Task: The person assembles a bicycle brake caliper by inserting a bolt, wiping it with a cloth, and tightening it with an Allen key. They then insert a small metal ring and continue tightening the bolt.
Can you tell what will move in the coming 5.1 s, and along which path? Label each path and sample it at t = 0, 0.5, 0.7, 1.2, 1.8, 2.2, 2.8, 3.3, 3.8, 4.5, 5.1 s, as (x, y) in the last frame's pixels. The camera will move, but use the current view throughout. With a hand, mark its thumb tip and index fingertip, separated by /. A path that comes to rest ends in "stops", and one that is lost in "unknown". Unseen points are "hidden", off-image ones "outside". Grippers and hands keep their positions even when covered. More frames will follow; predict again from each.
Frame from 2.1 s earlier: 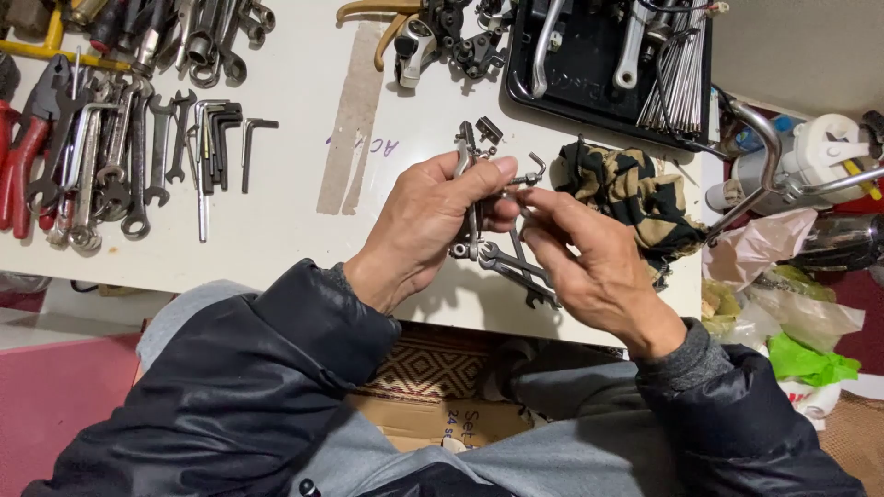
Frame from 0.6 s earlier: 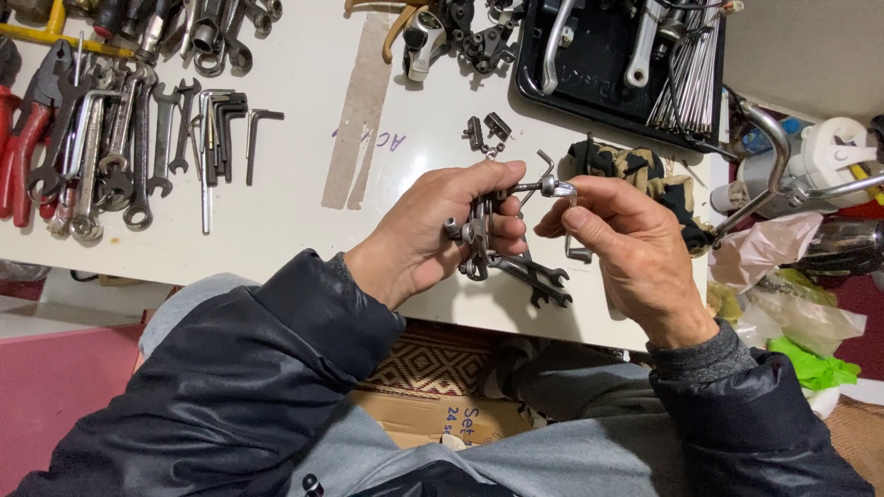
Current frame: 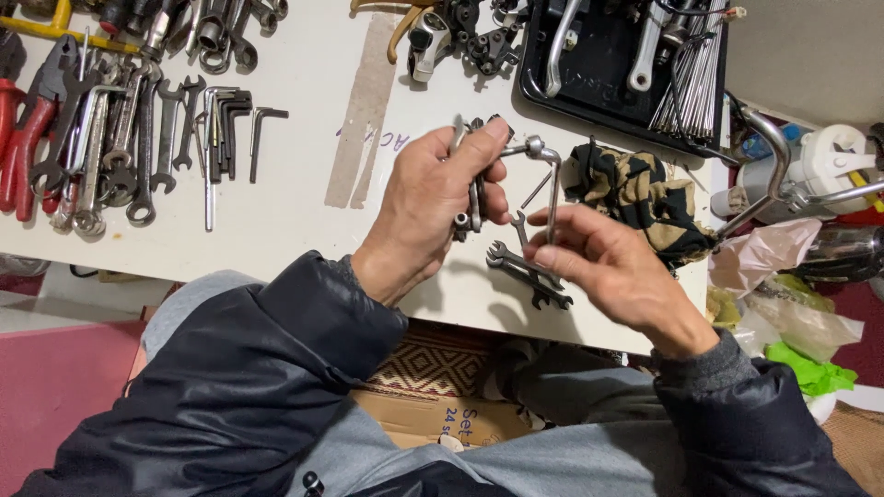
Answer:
silver bicycle brake caliper: (471, 179) (491, 165) (518, 211) (455, 149) (508, 204) (449, 141) (503, 171) (466, 150) (475, 141) (467, 139) (514, 195)
long offset ring wrench: (554, 207) (677, 222) (678, 194) (563, 208) (697, 180) (555, 201) (706, 216) (559, 206) (622, 256) (540, 226) (710, 234)
left hand: (500, 122)/(499, 157) (530, 166)/(486, 178) (565, 227)/(533, 237) (514, 126)/(486, 144) (548, 238)/(525, 233) (496, 110)/(490, 134) (547, 175)/(490, 191) (516, 123)/(500, 151) (511, 140)/(480, 155) (517, 143)/(505, 148) (537, 234)/(521, 226)
right hand: (541, 257)/(524, 221) (730, 256)/(758, 210) (776, 96)/(785, 92) (548, 266)/(554, 216) (831, 46)/(832, 70) (549, 227)/(525, 224) (837, 188)/(861, 183) (556, 210)/(530, 222) (695, 346)/(704, 318) (529, 254)/(506, 258) (842, 200)/(855, 205)

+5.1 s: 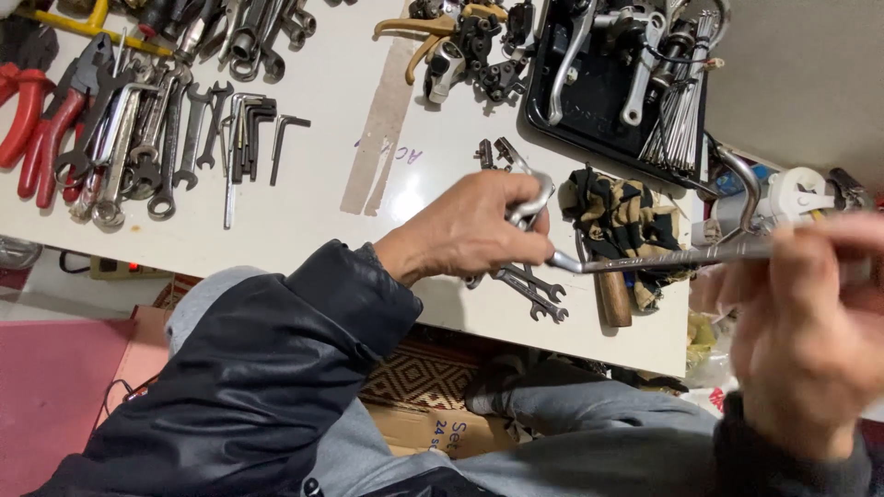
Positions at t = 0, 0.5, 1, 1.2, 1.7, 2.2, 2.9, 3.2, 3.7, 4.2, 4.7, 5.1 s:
silver bicycle brake caliper: (522, 214) (492, 180) (505, 170) (535, 213) (503, 161) (520, 180) (498, 164) (506, 151) (538, 200) (507, 156) (538, 204) (508, 167)
long offset ring wrench: (691, 255) (562, 226) (640, 282) (726, 229) (556, 238) (673, 263) (562, 229) (600, 252) (645, 220) (576, 273) (674, 210) (546, 261)
left hand: (541, 249)/(526, 242) (527, 161)/(528, 178) (535, 175)/(508, 190) (568, 228)/(550, 245) (546, 152)/(534, 170) (545, 187)/(522, 196) (537, 138)/(529, 158) (540, 144)/(504, 162) (579, 222)/(565, 236) (539, 155)/(523, 168) (575, 227)/(557, 236) (547, 164)/(530, 181)
right hand: (796, 231)/(806, 236) (559, 239)/(538, 235) (679, 345)/(719, 326) (813, 173)/(841, 150) (538, 279)/(534, 304) (752, 314)/(743, 300) (539, 276)/(541, 237) (611, 356)/(625, 322) (702, 148)/(694, 177) (562, 390)/(566, 387) (747, 131)/(732, 135) (506, 342)/(497, 316)

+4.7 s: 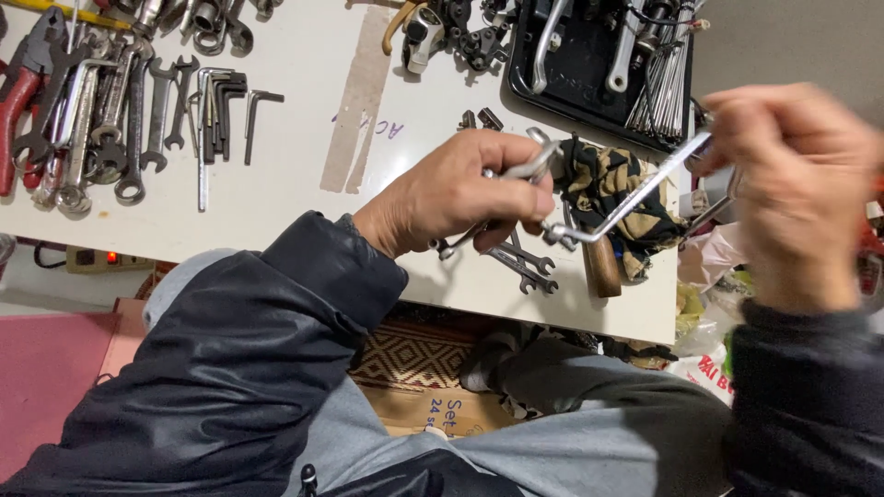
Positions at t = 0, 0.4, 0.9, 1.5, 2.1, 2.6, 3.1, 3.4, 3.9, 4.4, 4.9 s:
silver bicycle brake caliper: (511, 182) (479, 144) (507, 152) (510, 180) (488, 160) (481, 164) (484, 169) (479, 175) (488, 179) (500, 203) (515, 205)
long offset ring wrench: (652, 184) (530, 243) (671, 219) (620, 172) (626, 181) (480, 234) (475, 246) (480, 256) stops
black and tan cloth: (617, 196) (617, 196) (617, 196) (617, 196) (617, 196) (617, 196) (617, 196) (617, 196) (616, 201) (564, 241) (566, 266)
left hand: (549, 205)/(531, 215) (519, 140)/(502, 159) (530, 172)/(511, 179) (532, 204)/(499, 201) (520, 160)/(476, 157) (505, 127)/(504, 149) (520, 137)/(512, 158) (510, 139)/(508, 160) (521, 143)/(505, 171) (539, 178)/(523, 199) (550, 195)/(536, 210)
right hand: (726, 99)/(711, 104) (489, 326)/(480, 300) (776, 242)/(768, 228) (698, 95)/(685, 105) (710, 120)/(704, 132) (493, 280)/(484, 286) (484, 293)/(480, 294) (578, 210)/(583, 206) (644, 204)/(653, 204) (542, 223)/(553, 200) (548, 216)/(550, 193)

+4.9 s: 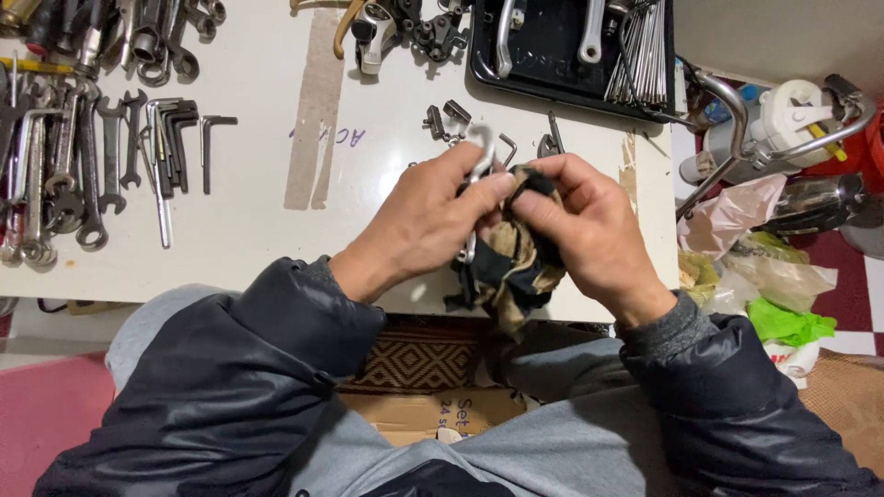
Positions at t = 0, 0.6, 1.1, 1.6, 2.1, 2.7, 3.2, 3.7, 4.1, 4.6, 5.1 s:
silver bicycle brake caliper: (475, 191) (470, 183) (469, 191) (459, 184) (483, 178) (447, 177) (464, 167) (493, 175) (500, 191) stops
black and tan cloth: (514, 251) (536, 233) (521, 243) (524, 218) (507, 259) (550, 235) (577, 252) stops
left hand: (507, 177)/(500, 193) (495, 154)/(496, 177) (501, 170)/(498, 190) (489, 149)/(481, 183) (504, 186)/(499, 193) (466, 136)/(465, 169) (480, 161)/(497, 151) (507, 190)/(517, 147) (519, 200)/(523, 160) (518, 195)/(532, 164) (521, 197)/(529, 188)
right hand: (513, 198)/(515, 173) (567, 156)/(556, 158) (524, 187)/(519, 208) (566, 161)/(544, 136) (522, 207)/(523, 189) (580, 166)/(587, 144) (570, 177)/(563, 131) (535, 193)/(527, 174) (530, 202)/(533, 179) (535, 207)/(534, 163) (527, 213)/(523, 177)

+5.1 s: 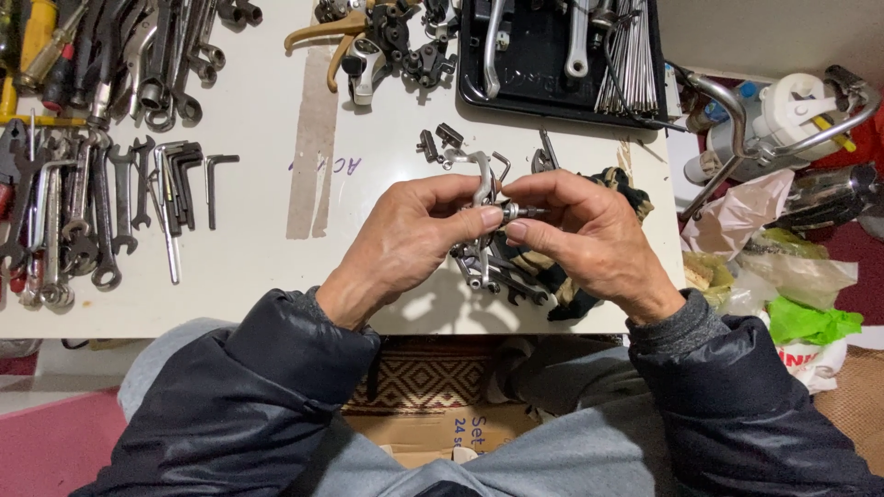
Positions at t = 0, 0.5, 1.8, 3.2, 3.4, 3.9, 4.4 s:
silver bicycle brake caliper: (483, 214) (450, 208) (425, 191) (421, 206) (416, 180) (431, 176) (452, 214)
long offset ring wrench: (459, 264) (459, 264) (496, 186) (498, 209) (500, 222) (614, 221) (554, 171)
left hand: (501, 215)/(509, 206) (475, 179)/(476, 194) (437, 150)/(439, 168) (436, 153)/(446, 173) (442, 146)/(445, 154) (464, 168)/(457, 173) (491, 208)/(487, 220)
right hand: (511, 229)/(506, 195) (493, 256)/(494, 248) (499, 211)/(508, 199) (496, 206)/(486, 184) (498, 225)/(497, 161) (568, 223)/(542, 201) (555, 139)/(578, 98)

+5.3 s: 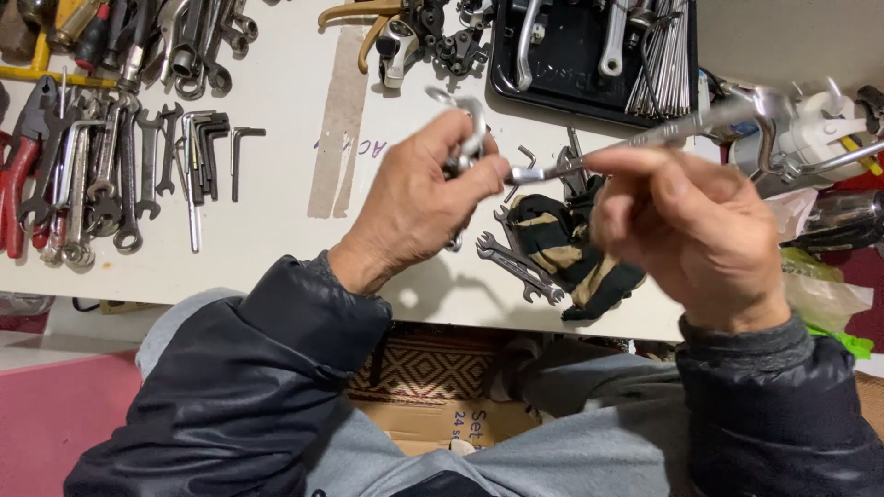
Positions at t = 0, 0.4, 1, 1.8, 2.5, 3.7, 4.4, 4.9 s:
silver bicycle brake caliper: (464, 157) (462, 185) (434, 131) (484, 197) (469, 201) (457, 183) (463, 178) (470, 204)
long offset ring wrench: (642, 141) (560, 185) (586, 224) (619, 139) (609, 124) (617, 167) (568, 207) (549, 214)
left hand: (496, 161)/(481, 171) (506, 173)/(507, 175) (470, 111)/(466, 118) (523, 206)/(507, 211) (512, 190)/(513, 198) (489, 144)/(470, 164) (488, 143)/(488, 153) (497, 150)/(506, 178)
right hand: (663, 176)/(601, 159) (556, 225)/(548, 143) (610, 238)/(561, 252) (606, 134)/(637, 127) (538, 253)/(550, 180) (612, 162)/(601, 133) (563, 188)/(553, 160) (545, 194)/(532, 168)

